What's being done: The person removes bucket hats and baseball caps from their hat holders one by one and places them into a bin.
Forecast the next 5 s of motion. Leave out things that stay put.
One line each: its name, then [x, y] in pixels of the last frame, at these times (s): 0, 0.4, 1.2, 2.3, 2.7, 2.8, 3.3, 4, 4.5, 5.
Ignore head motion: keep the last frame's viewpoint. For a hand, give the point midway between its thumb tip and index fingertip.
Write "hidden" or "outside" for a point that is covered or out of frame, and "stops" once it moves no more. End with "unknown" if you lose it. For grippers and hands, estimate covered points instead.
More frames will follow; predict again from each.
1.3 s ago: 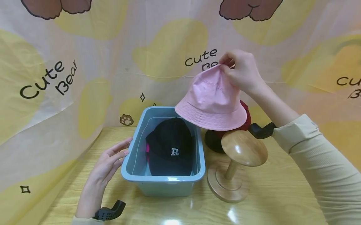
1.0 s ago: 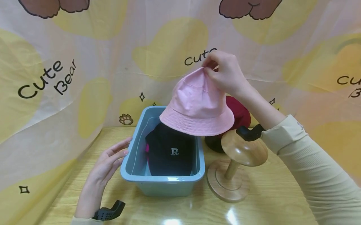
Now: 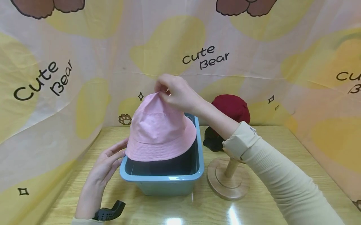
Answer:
pink bucket hat: [160, 129] [162, 132] [168, 143] stops
right hand: [157, 93] [169, 99] [171, 116] [166, 131] [165, 130] [166, 129] [178, 116] [211, 103] [227, 103] [235, 105]

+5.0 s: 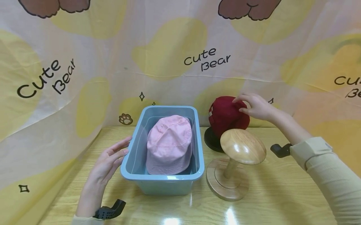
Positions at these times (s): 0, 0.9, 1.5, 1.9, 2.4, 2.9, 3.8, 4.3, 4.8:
maroon Colorado baseball cap: [229, 114] [228, 114] [229, 115] [230, 115] [228, 113] [226, 111] [233, 107] [241, 98] [227, 92]
right hand: [235, 106] [239, 108] [240, 109] [241, 106] [237, 96] [232, 88] [245, 81] [254, 65] [240, 55]

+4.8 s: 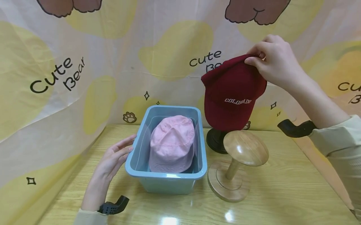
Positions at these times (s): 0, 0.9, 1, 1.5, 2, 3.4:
maroon Colorado baseball cap: [233, 94] [187, 118] [183, 122] [170, 129] [172, 139] [171, 146]
right hand: [246, 58] [192, 79] [187, 83] [170, 96] [171, 111] [165, 134]

